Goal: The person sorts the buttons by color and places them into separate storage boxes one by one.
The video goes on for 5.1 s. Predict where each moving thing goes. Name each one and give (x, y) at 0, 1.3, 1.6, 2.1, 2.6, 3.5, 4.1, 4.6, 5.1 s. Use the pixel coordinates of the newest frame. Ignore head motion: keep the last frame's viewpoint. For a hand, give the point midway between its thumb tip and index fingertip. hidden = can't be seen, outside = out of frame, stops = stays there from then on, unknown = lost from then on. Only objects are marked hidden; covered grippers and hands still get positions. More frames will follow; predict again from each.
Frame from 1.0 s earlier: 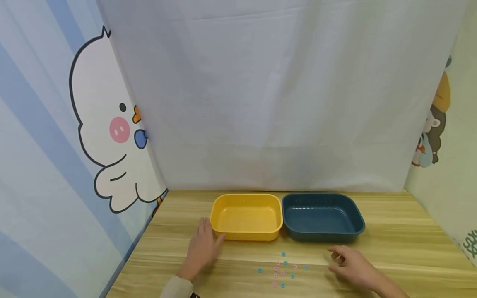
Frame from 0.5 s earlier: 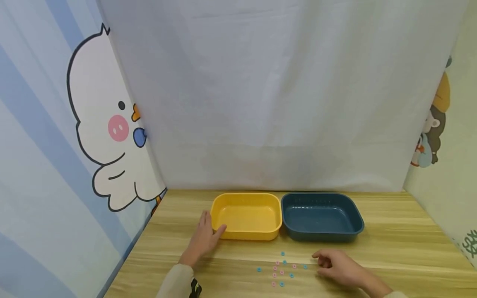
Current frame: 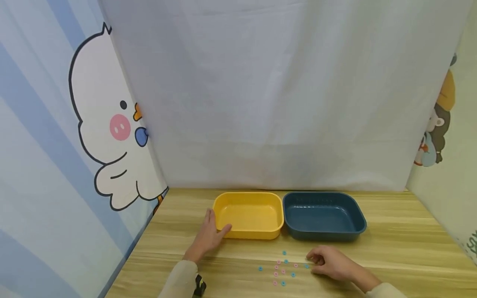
small blue button: (308, 266) (307, 266) (307, 266) (307, 265) (307, 262) (303, 251) (298, 238) (293, 231) (290, 226)
right hand: (300, 259) (298, 259) (298, 259) (298, 258) (301, 255) (296, 244) (291, 232) (286, 226) (284, 220)

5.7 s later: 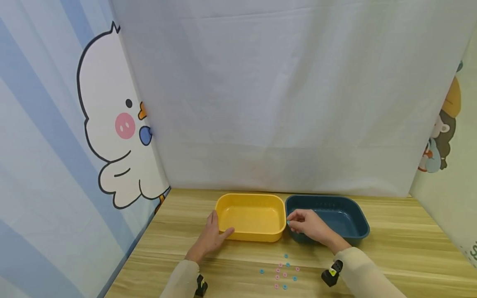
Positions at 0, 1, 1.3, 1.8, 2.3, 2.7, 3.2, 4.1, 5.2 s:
small blue button: (288, 222) (281, 215) (280, 214) (279, 212) (277, 211) (275, 210) (274, 209) (270, 219) (270, 219)
right hand: (282, 218) (276, 211) (274, 210) (274, 207) (272, 207) (270, 207) (268, 205) (266, 203) (279, 221)

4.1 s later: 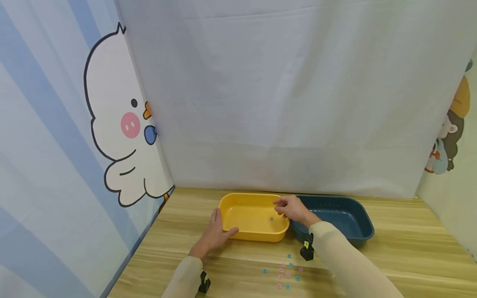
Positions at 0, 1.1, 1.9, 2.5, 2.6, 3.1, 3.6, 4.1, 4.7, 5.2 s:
small blue button: (298, 279) (298, 279) (298, 279) (298, 279) (298, 279) (297, 278) (297, 276) (297, 274) (297, 256) (295, 241)
right hand: (270, 203) (283, 221) (290, 262) (289, 270) (289, 270) (288, 270) (290, 269) (292, 267) (292, 250) (289, 235)

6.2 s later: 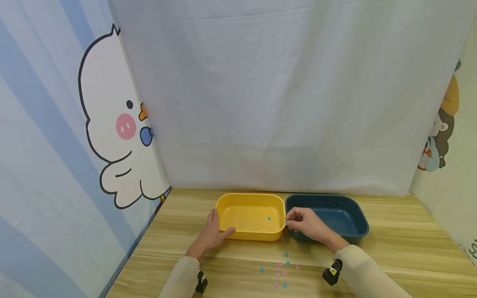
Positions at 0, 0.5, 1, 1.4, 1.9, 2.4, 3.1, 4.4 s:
small blue button: (286, 222) (283, 217) (280, 216) (278, 214) (278, 213) (278, 210) (277, 207) (277, 220)
right hand: (280, 218) (277, 214) (274, 213) (274, 211) (273, 209) (273, 207) (271, 205) (272, 209)

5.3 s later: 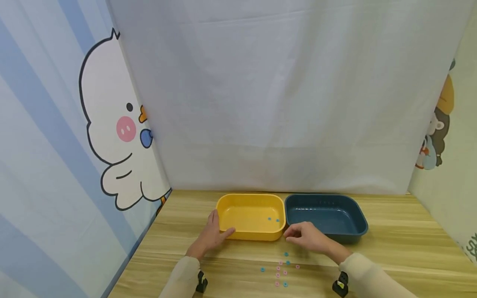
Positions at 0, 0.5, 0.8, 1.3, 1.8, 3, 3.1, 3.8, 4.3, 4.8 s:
small blue button: (288, 262) (288, 262) (288, 262) (287, 262) (287, 263) (290, 259) (290, 258) (289, 247) (286, 235) (286, 228)
right hand: (279, 233) (278, 248) (280, 253) (280, 255) (281, 256) (285, 254) (285, 252) (283, 240) (280, 230) (279, 224)

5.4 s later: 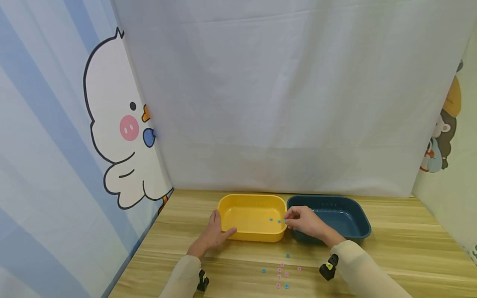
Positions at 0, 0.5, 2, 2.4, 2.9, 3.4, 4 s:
small blue button: (285, 221) (281, 216) (278, 207) (279, 207) (279, 207) (279, 218) (279, 218)
right hand: (279, 216) (275, 211) (273, 205) (272, 204) (272, 203) (273, 203) (275, 212)

